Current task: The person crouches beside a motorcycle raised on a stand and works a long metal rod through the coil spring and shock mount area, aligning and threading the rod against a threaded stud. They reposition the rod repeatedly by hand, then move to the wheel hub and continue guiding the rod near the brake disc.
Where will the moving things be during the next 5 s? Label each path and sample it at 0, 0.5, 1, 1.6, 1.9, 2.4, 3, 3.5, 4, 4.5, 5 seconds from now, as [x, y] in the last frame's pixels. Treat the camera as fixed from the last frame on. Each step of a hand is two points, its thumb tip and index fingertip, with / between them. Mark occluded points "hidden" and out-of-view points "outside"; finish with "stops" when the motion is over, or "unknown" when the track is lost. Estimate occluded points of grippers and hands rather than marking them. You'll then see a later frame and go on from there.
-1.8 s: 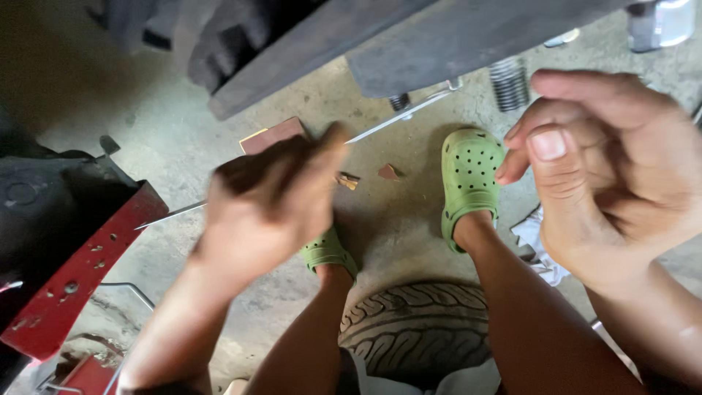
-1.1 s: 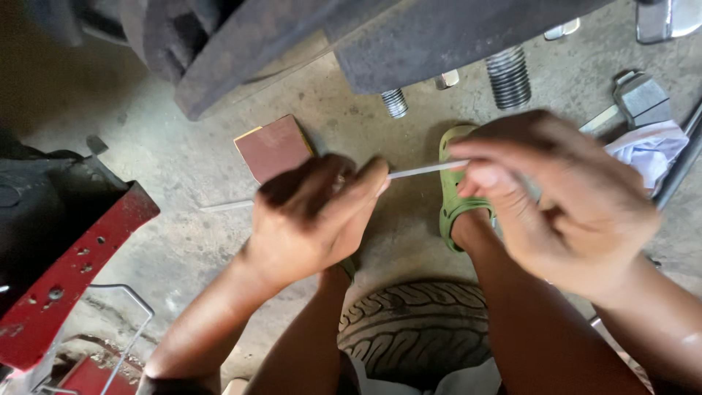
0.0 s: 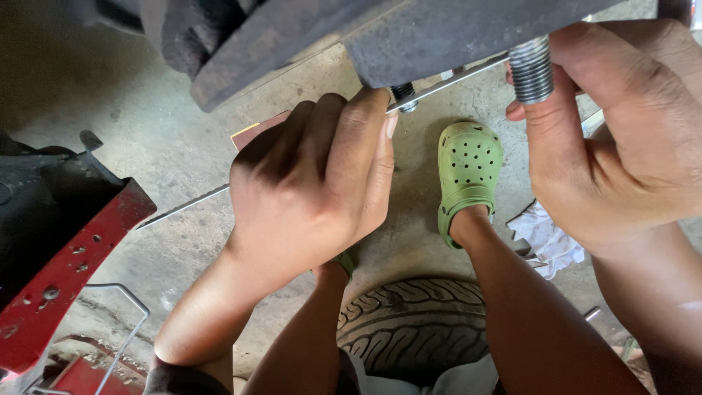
long thin flat metal rod (file): [332, 137] [326, 143] [281, 182] [295, 159] [360, 120] [377, 108] [368, 106] [265, 166] [351, 117] [341, 113] [298, 146]
left hand: [386, 116]/[376, 93] [354, 130]/[352, 108] [295, 171]/[288, 160] [323, 140]/[319, 126] [372, 125]/[372, 105] [379, 112]/[365, 106] [379, 103]/[374, 98] [293, 151]/[292, 155] [363, 117]/[344, 109] [371, 107]/[346, 105] [323, 142]/[311, 137]
right hand: [549, 89]/[551, 53] [503, 99]/[506, 70] [399, 111]/[394, 117] [408, 98]/[405, 96] [479, 122]/[472, 130] [501, 131]/[492, 121] [495, 145]/[485, 130] [479, 149]/[470, 137] [497, 150]/[485, 136] [504, 152]/[496, 136] [487, 158]/[478, 140]

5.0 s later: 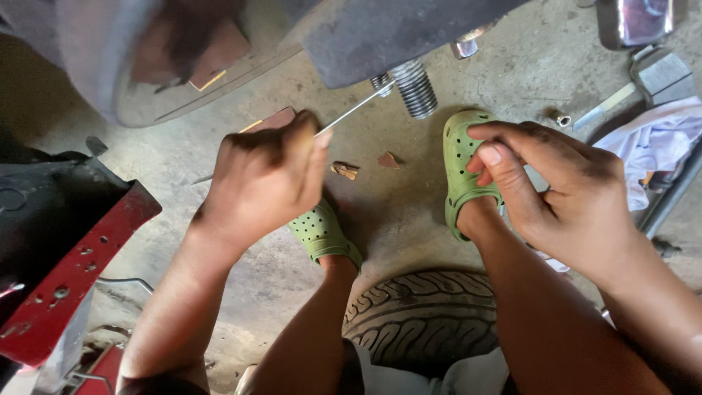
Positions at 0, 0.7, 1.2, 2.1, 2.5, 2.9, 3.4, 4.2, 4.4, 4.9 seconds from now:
long thin flat metal rod (file): [296, 143] [317, 130] [363, 102] [367, 96] [364, 99] [346, 113] [275, 175] [363, 95] [358, 97] [336, 114]
left hand: [321, 138]/[308, 133] [328, 127]/[329, 111] [356, 113]/[360, 98] [361, 108]/[365, 96] [366, 103]/[366, 95] [338, 118]/[342, 115] [284, 164]/[279, 150] [363, 101]/[355, 91] [354, 105]/[357, 90] [333, 113]/[338, 103]
right hand: [486, 150]/[478, 132] [486, 156]/[476, 136] [484, 156]/[475, 138] [483, 161]/[476, 141] [484, 165]/[474, 143] [476, 163]/[467, 143] [468, 162]/[462, 140] [473, 171]/[466, 146] [473, 170]/[466, 145] [467, 169]/[461, 146]

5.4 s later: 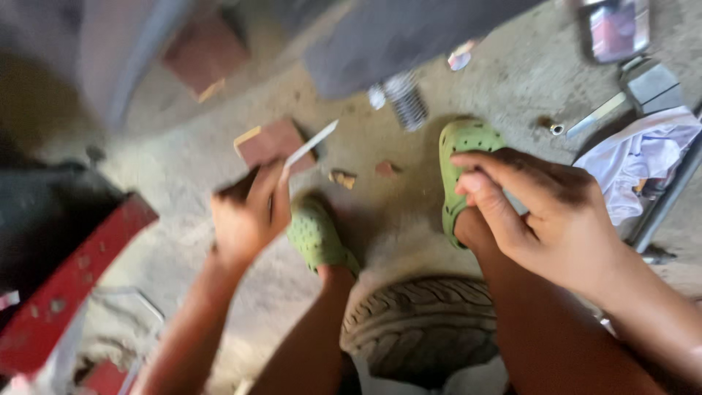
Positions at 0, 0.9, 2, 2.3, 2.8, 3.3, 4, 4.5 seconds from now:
long thin flat metal rod (file): [274, 176] [273, 161] [306, 123] [313, 120] [296, 139] [300, 142] [278, 148] [256, 208]
left hand: [283, 165]/[283, 155] [279, 156]/[277, 150] [330, 117]/[327, 108] [369, 107]/[363, 73] [365, 115]/[363, 85] [364, 117]/[365, 79] [324, 131]/[336, 108] [302, 186]/[307, 158]
right hand: [469, 178]/[461, 153] [370, 89]/[371, 101] [460, 111]/[447, 109] [456, 127]/[446, 129] [455, 131]/[447, 131] [459, 134]/[450, 130] [446, 139]/[438, 139] [442, 145]/[434, 137]

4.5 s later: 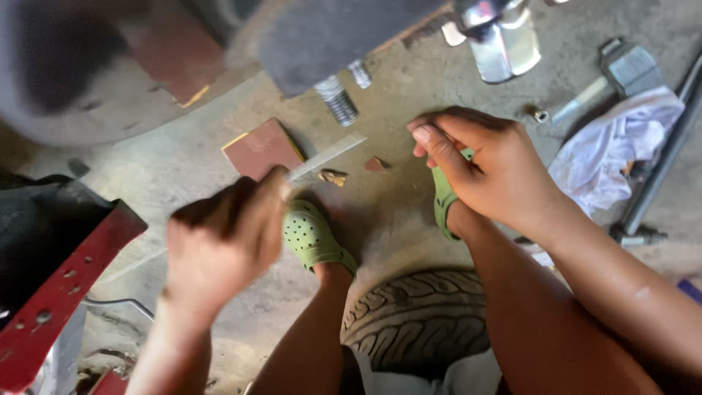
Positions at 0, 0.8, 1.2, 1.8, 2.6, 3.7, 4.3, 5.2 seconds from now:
long thin flat metal rod (file): [241, 206] [275, 134] [267, 142] [271, 144] [290, 135] [332, 100] [306, 121] [300, 136]
left hand: [286, 182]/[289, 154] [326, 113]/[326, 82] [335, 112]/[335, 78] [336, 115]/[338, 75] [298, 134]/[310, 106] [346, 105]/[337, 103] [340, 118]/[334, 92] [322, 128]/[327, 108]
right hand: [423, 135]/[415, 127] [427, 144]/[422, 140] [423, 147]/[420, 141] [416, 150]/[414, 144] [408, 153]/[406, 144] [412, 166]/[406, 153] [411, 167]/[408, 156] [407, 168]/[405, 154]

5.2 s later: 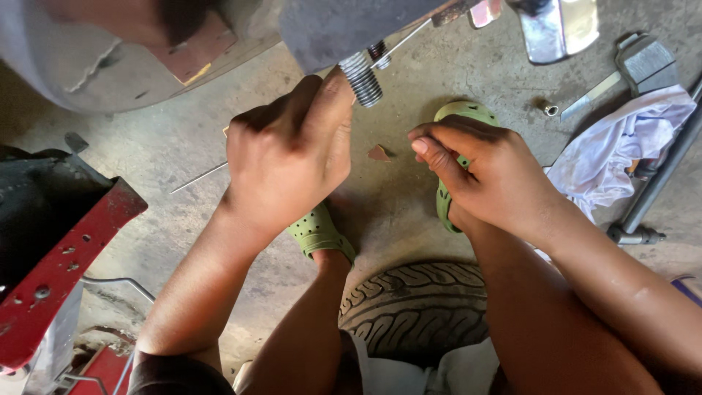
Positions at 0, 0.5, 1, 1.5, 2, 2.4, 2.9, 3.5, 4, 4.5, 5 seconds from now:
long thin flat metal rod (file): [313, 112] [312, 117] [258, 151] [363, 87] [373, 67] [373, 67] [374, 67] [311, 131] [359, 75] [366, 72] [368, 71]
left hand: [336, 105]/[344, 83] [327, 115]/[331, 92] [272, 140]/[269, 129] [355, 92]/[350, 81] [370, 81]/[377, 59] [370, 75]/[365, 55] [375, 79]/[367, 73] [326, 124]/[317, 129] [369, 77]/[354, 78] [370, 79]/[362, 72] [372, 81]/[359, 71]
right hand: [421, 153]/[419, 138] [426, 152]/[420, 138] [422, 140]/[411, 127] [468, 93]/[458, 63] [483, 69]/[473, 62] [496, 64]/[479, 73] [486, 37]/[461, 73] [378, 115]/[399, 124] [443, 88]/[452, 105] [453, 82]/[453, 103] [463, 72]/[459, 95]

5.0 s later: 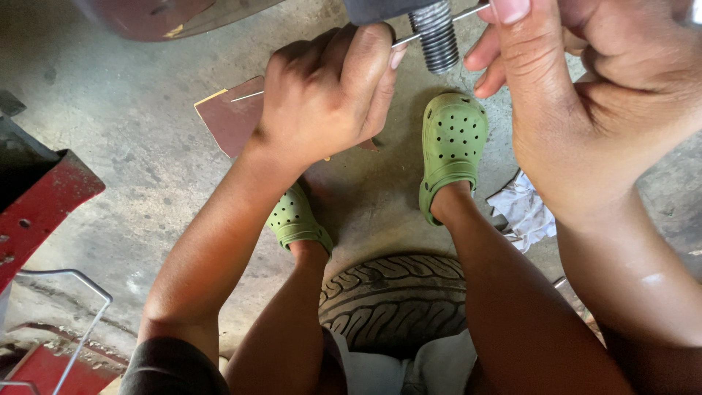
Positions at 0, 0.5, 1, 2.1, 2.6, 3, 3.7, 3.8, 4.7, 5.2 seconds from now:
long thin flat metal rod (file): [388, 46] [388, 46] [366, 61] [373, 51] [376, 47] [374, 51] [309, 99] [275, 104] [341, 76] [321, 87]
left hand: [384, 59]/[373, 47] [385, 53]/[377, 46] [356, 69]/[347, 64] [373, 58]/[365, 49] [380, 53]/[365, 51] [383, 52]/[372, 41] [331, 79]/[320, 68] [294, 101]/[283, 90] [392, 53]/[370, 47] [359, 70]/[368, 32]
right hand: [507, 56]/[491, 81] [509, 50]/[485, 80] [428, 40]/[437, 86] [528, 38]/[501, 50] [522, 48]/[491, 71] [519, 29]/[486, 65] [376, 68]/[402, 117] [351, 103]/[385, 134] [545, 39]/[512, 50] [531, 33]/[501, 45]

